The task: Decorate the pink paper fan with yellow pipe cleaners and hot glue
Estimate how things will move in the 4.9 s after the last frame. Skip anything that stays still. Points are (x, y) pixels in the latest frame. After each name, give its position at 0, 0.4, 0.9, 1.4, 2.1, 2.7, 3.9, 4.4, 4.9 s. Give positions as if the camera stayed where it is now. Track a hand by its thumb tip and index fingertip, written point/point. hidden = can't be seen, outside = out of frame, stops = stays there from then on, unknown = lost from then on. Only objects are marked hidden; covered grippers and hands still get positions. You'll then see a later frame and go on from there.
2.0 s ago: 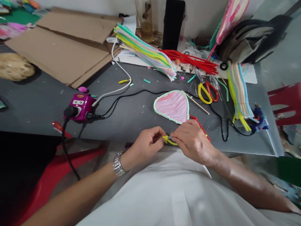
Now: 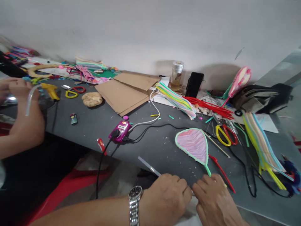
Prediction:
yellow pipe cleaner: hidden (196, 168) (192, 175) (195, 182) (195, 188) (194, 178) (190, 158) (194, 161) (189, 160)
clear hot glue stick: (153, 169) (189, 174) (179, 172) (161, 160) (167, 160) (186, 175) (185, 171) (196, 154) (191, 149)
left hand: (184, 198)/(182, 198) (188, 175)/(188, 181) (189, 179)/(188, 177) (191, 179)/(188, 185) (193, 188)/(193, 191) (193, 184)/(193, 177) (196, 157)/(188, 162) (195, 157)/(190, 162) (191, 153)/(188, 156)
right hand: (199, 196)/(196, 200) (202, 176)/(200, 171) (204, 173)/(197, 176) (198, 176)/(197, 184) (195, 179)/(197, 183) (195, 175)/(196, 180) (194, 162)/(193, 167) (200, 165)/(202, 173) (191, 168)/(191, 174)

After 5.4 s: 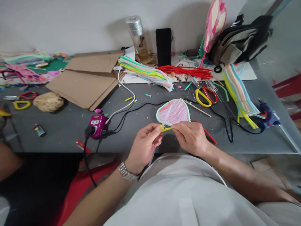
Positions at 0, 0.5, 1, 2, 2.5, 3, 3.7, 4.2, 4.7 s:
clear hot glue stick: (164, 124) (161, 144) (171, 121) (168, 122) (155, 146) (166, 122) (153, 151) (168, 127) (173, 125)
left hand: (165, 126)/(162, 132) (168, 126)/(168, 128) (171, 126)/(169, 131) (169, 127)/(166, 130) (166, 126)/(163, 129) (167, 126)/(165, 127) (166, 128)/(163, 130) (168, 128)/(166, 132) (169, 130)/(169, 130)
right hand: (174, 130)/(173, 136) (169, 131)/(170, 133) (172, 131)/(173, 135) (175, 127)/(174, 132) (171, 136)/(168, 141) (172, 136)/(171, 140) (168, 136)/(169, 140) (177, 129)/(178, 132) (169, 132)/(171, 135)

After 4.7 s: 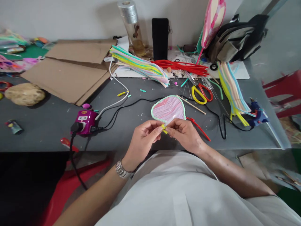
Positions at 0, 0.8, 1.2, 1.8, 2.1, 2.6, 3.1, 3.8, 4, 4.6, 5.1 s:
yellow pipe cleaner: (164, 129) (163, 129) (162, 130) (165, 130) (164, 132) (165, 132) (168, 136) (169, 140) (169, 141) (170, 141) (167, 137)
clear hot glue stick: (169, 122) (169, 126) (169, 128) (171, 128) (170, 130) (158, 135) (154, 138) (167, 135) (167, 136) (168, 138) (171, 135)
left hand: (165, 126)/(165, 127) (161, 132)/(162, 127) (160, 132)/(162, 133) (163, 132)/(164, 132) (162, 134)/(164, 134) (164, 134)/(165, 135) (162, 134)/(164, 136) (166, 137)/(166, 142) (165, 137)/(166, 141) (165, 140)/(168, 141) (166, 140)/(165, 141)
right hand: (164, 128)/(167, 132) (163, 130)/(167, 137) (163, 130)/(166, 134) (167, 128)/(167, 133) (166, 130)/(167, 135) (168, 131)/(171, 127) (173, 128)/(177, 130) (172, 134)/(172, 134) (174, 135)/(172, 133) (176, 135)/(177, 139) (179, 133)/(177, 135)

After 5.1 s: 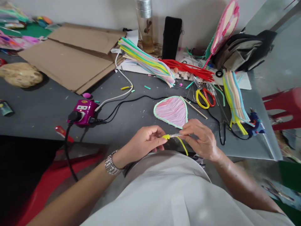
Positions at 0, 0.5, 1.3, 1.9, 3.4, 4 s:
yellow pipe cleaner: (168, 137) (166, 137) (168, 138) (170, 139) (178, 144) (177, 132)
clear hot glue stick: (173, 136) (170, 136) (172, 137) (173, 137) (156, 146) (172, 133)
left hand: (168, 140)/(166, 141) (160, 138)/(162, 140) (165, 141)/(166, 144) (168, 139)/(168, 142) (161, 143)/(161, 146) (172, 134)/(173, 133)
right hand: (181, 134)/(180, 136) (179, 136)/(179, 137) (179, 136)/(179, 137) (180, 135)/(182, 139) (175, 142)/(179, 147) (176, 135)/(176, 128)

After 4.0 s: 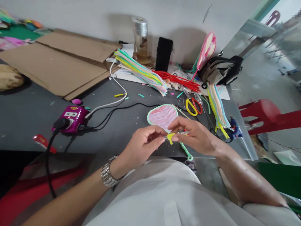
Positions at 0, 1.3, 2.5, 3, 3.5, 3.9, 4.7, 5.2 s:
yellow pipe cleaner: (171, 137) (172, 137) (170, 128) (170, 131) (169, 132) (171, 129) (171, 129) (166, 128)
clear hot glue stick: (166, 138) (166, 139) (174, 127) (174, 128) (172, 130) hidden hidden (166, 121)
left hand: (166, 138)/(167, 138) (167, 142)/(165, 140) (170, 129)/(171, 127) (169, 132)/(171, 130) (170, 132)/(170, 131) (171, 128)/(169, 128) (172, 128)/(168, 129) (167, 125)/(164, 124)
right hand: (170, 140)/(169, 133) (167, 143)/(167, 137) (175, 129)/(173, 131) (173, 133)/(172, 136) (172, 135)/(171, 139) (168, 134)/(168, 133) (172, 131)/(172, 135) (167, 129)/(164, 134)

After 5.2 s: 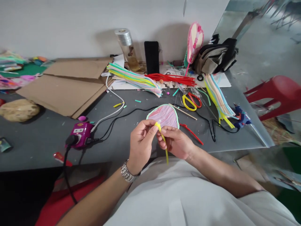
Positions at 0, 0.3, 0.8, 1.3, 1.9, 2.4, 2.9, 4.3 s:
yellow pipe cleaner: (160, 129) (162, 130) (163, 131) (161, 126) (163, 122) (160, 123) (165, 124) (165, 131)
clear hot glue stick: (159, 122) (161, 123) (163, 126) (144, 157) (148, 155) (160, 92) (153, 101) (136, 114)
left hand: (160, 126)/(158, 125) (160, 127)/(159, 125) (162, 128)/(160, 129) (163, 127)/(159, 126) (163, 124)/(164, 121) (162, 120)/(159, 124) (165, 123)/(163, 126) (161, 124)/(157, 132)
right hand: (160, 130)/(161, 135) (161, 129)/(163, 133) (163, 132)/(165, 132) (162, 131)/(165, 136) (165, 121)/(169, 125) (163, 123)/(163, 129) (164, 126)/(165, 125) (164, 129)/(166, 133)

